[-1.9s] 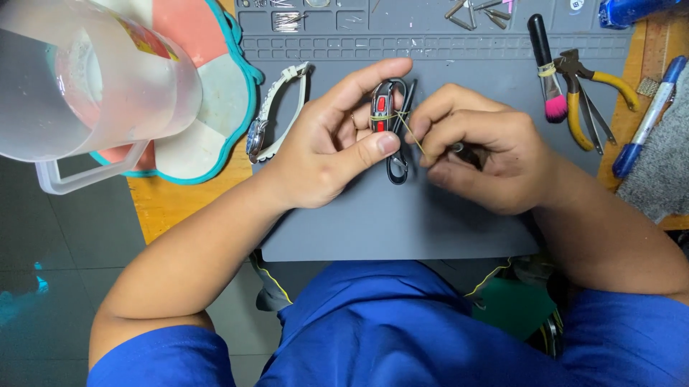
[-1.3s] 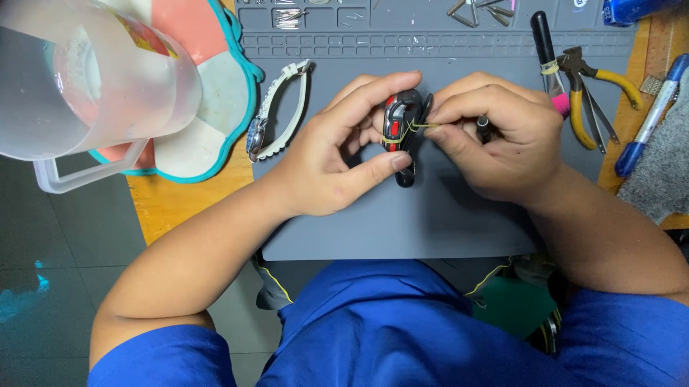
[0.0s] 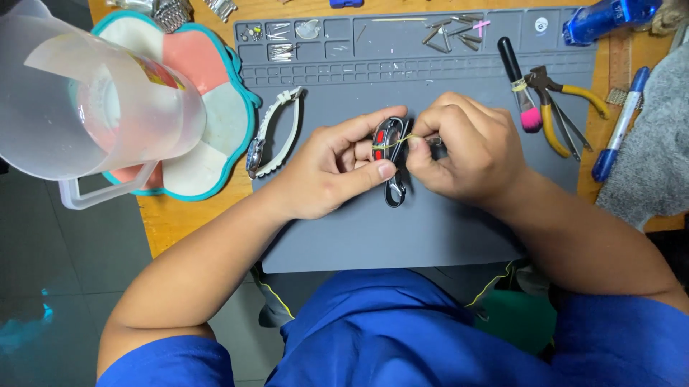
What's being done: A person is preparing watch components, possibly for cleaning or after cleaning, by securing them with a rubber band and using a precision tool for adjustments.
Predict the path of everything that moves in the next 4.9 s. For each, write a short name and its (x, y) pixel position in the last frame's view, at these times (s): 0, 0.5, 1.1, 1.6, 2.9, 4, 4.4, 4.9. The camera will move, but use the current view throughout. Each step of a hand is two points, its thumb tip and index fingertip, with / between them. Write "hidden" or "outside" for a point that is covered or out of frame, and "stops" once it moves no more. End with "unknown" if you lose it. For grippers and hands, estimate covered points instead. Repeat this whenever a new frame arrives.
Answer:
black watch with red buttons: (390, 151) (383, 170) (369, 135) (371, 127) (379, 145) (375, 130) (373, 126) (359, 131)
yellow rubber band: (395, 143) (401, 155) (371, 136) (368, 129) (388, 139) (376, 123) (379, 126) (365, 131)
black precision tool: (435, 143) (459, 122) (461, 126) (402, 136) (413, 116) (459, 133) (445, 160) (431, 152)
left hand: (390, 172)/(404, 112) (377, 183)/(414, 138) (364, 140)/(389, 98) (373, 143)/(364, 100) (386, 165)/(385, 119) (383, 159)/(378, 99) (368, 139)/(382, 89) (358, 144)/(360, 117)
right hand: (419, 130)/(429, 132) (437, 111)/(445, 116) (430, 129)/(420, 109) (402, 143)/(387, 114) (415, 115)/(400, 102) (411, 139)/(432, 133) (404, 170)/(393, 149) (403, 154)/(401, 119)

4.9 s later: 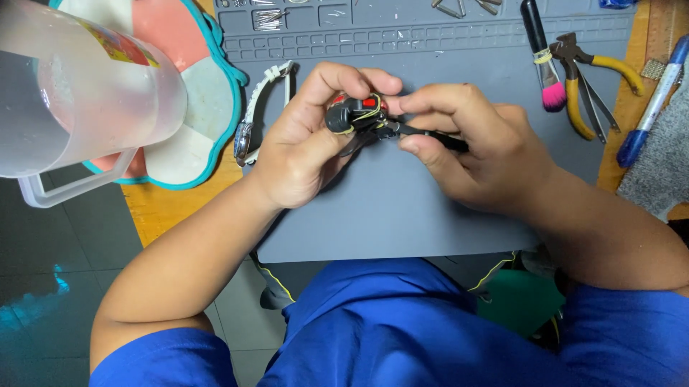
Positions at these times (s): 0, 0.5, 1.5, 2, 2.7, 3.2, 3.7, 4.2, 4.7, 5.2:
black watch with red buttons: (358, 115) (359, 124) (373, 125) (390, 136) (387, 139) (379, 133) (376, 134) (374, 150) (382, 158) (389, 165)
yellow rubber band: (366, 114) (372, 118) (380, 130) (397, 150) (386, 143) (399, 138) (393, 140) (390, 151) (393, 158) (401, 164)
black precision tool: (441, 139) (437, 138) (440, 141) (429, 127) (438, 144) (453, 140) (447, 147) (446, 141) (444, 136) (455, 129)
left hand: (358, 130)/(360, 98) (357, 127)/(368, 106) (368, 137)/(383, 105) (370, 143)/(396, 89) (366, 150)/(398, 116) (368, 139)/(386, 113) (377, 145)/(394, 95) (367, 150)/(390, 118) (365, 158)/(391, 135) (375, 161)/(402, 143)
right hand: (410, 140)/(408, 99) (407, 140)/(410, 116) (406, 138)/(416, 119) (433, 129)/(421, 110) (440, 159)/(416, 135) (419, 155)/(426, 138) (402, 164)/(416, 152) (399, 168)/(410, 159) (413, 140)/(420, 124) (414, 130)/(422, 132)

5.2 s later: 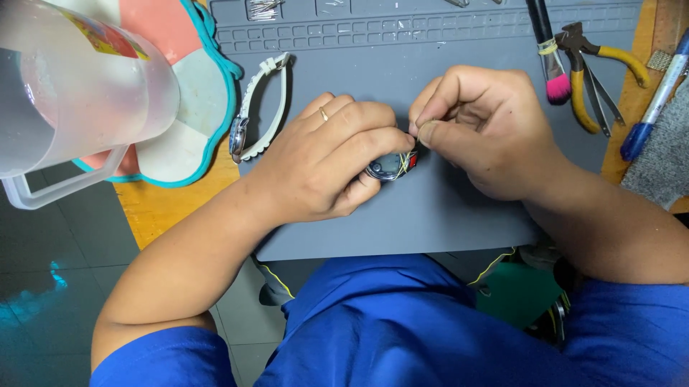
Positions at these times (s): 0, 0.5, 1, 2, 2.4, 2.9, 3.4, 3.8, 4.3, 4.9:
black watch with red buttons: (392, 163) (391, 152) (407, 126) (375, 108) (381, 119) (378, 117) (379, 118) (382, 125) (374, 122) (370, 125)
yellow rubber band: (404, 162) (403, 147) (413, 119) (389, 108) (388, 119) (393, 114) (390, 115) stops
black precision tool: (460, 125) (471, 118) (482, 111) (448, 100) (415, 114) (411, 115) (407, 116) (406, 119) (439, 127) (442, 130)
left hand: (377, 159)/(405, 141) (375, 148)/(399, 137) (386, 135)/(404, 123) (361, 117)/(370, 81) (375, 120)/(389, 79) (373, 119)/(388, 82) (370, 122)/(385, 83) (370, 119)/(392, 90) (384, 130)/(380, 88) (400, 142)/(370, 80)
right hand: (417, 126)/(425, 128) (424, 122)/(431, 116) (425, 105)/(435, 105) (446, 103)/(418, 75) (422, 125)/(406, 95) (422, 124)/(405, 98) (421, 125)/(403, 101) (419, 123)/(401, 99) (411, 122)/(396, 91) (414, 122)/(407, 98)

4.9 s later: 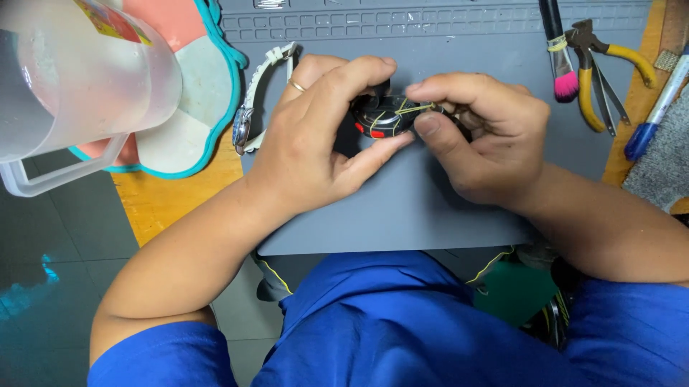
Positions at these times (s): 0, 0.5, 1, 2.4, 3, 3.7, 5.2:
black watch with red buttons: (382, 115) (399, 106) (357, 98) (391, 92) (349, 69) (382, 105) (377, 119)
yellow rubber band: (403, 111) (414, 101) (353, 120) (409, 88) (344, 64) (386, 103) (381, 122)
black precision tool: (454, 123) (437, 98) (479, 98) (477, 120) (426, 97) (447, 116) (407, 133)
left hand: (411, 133)/(384, 69) (408, 134)/(388, 86) (343, 69)/(379, 63) (384, 123)/(379, 59) (356, 100)/(373, 53) (397, 139)/(389, 87) (400, 151)/(379, 103)
right hand: (425, 114)/(419, 89) (432, 106)/(432, 85) (453, 89)/(447, 56) (429, 103)/(433, 71) (440, 108)/(443, 98) (431, 116)/(421, 98) (417, 129)/(404, 116)

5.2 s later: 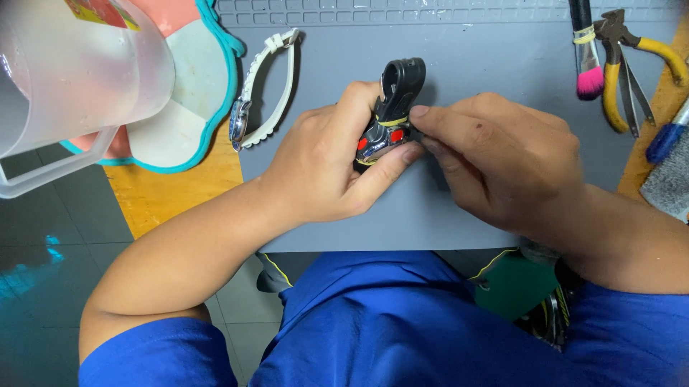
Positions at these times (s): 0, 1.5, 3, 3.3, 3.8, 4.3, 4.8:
black watch with red buttons: (388, 118) (387, 127) (384, 144) (385, 145) (385, 144) (385, 132) (384, 122)
yellow rubber band: (392, 121) (392, 128) (388, 142) (389, 144) (389, 143) (390, 130) (390, 117)
black precision tool: (420, 134) (425, 145) (455, 156) (459, 157) (459, 157) (450, 143) (433, 138)
left hand: (411, 154)/(391, 101) (406, 163)/(400, 116) (396, 165)/(365, 145) (398, 168)/(378, 145) (400, 169)/(388, 145) (402, 158)/(382, 137) (407, 150)/(379, 132)
right hand: (431, 131)/(417, 116) (438, 136)/(421, 125) (425, 156)/(428, 144) (427, 155)/(428, 142) (423, 152)/(425, 140) (416, 145)/(419, 137) (410, 145)/(407, 122)

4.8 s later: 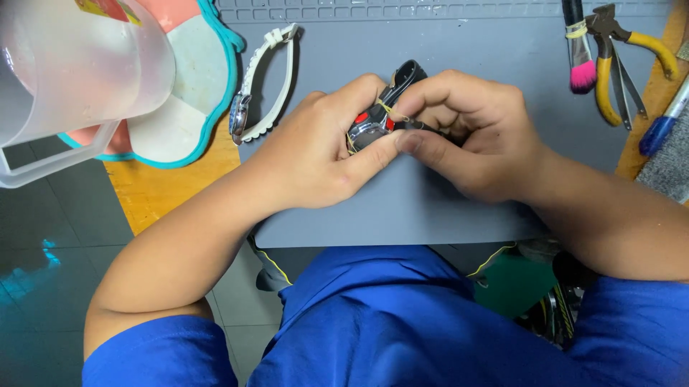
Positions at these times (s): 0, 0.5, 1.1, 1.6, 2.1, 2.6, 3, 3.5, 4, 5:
black watch with red buttons: (380, 114) (387, 127) (392, 148) (393, 117) (387, 114) (379, 90) (392, 148) (385, 117) (398, 98) (375, 92)
yellow rubber band: (386, 110) (405, 125) (411, 139) (401, 122) (406, 110) (408, 93) (426, 142) (387, 114) (401, 108) (388, 105)
black precision tool: (428, 130) (473, 135) (486, 112) (478, 119) (470, 128) (491, 125) (509, 123) (509, 115) (508, 133) hidden
left hand: (403, 141)/(375, 124) (411, 160)/(389, 140) (407, 171)/(389, 142) (407, 168)/(409, 148) (379, 89)/(415, 105) (384, 93)/(401, 76) (403, 153)/(430, 134) (366, 90)/(401, 89) (380, 81)/(404, 85) (354, 75)/(390, 81)
right hand: (405, 137)/(402, 114) (431, 143)/(444, 150) (443, 109)/(463, 123) (438, 137)/(434, 144) (430, 131)/(431, 130) (455, 107)/(454, 114) (478, 131)/(454, 128) (429, 126)/(439, 101) (425, 133)/(429, 124) (425, 143)/(425, 117)

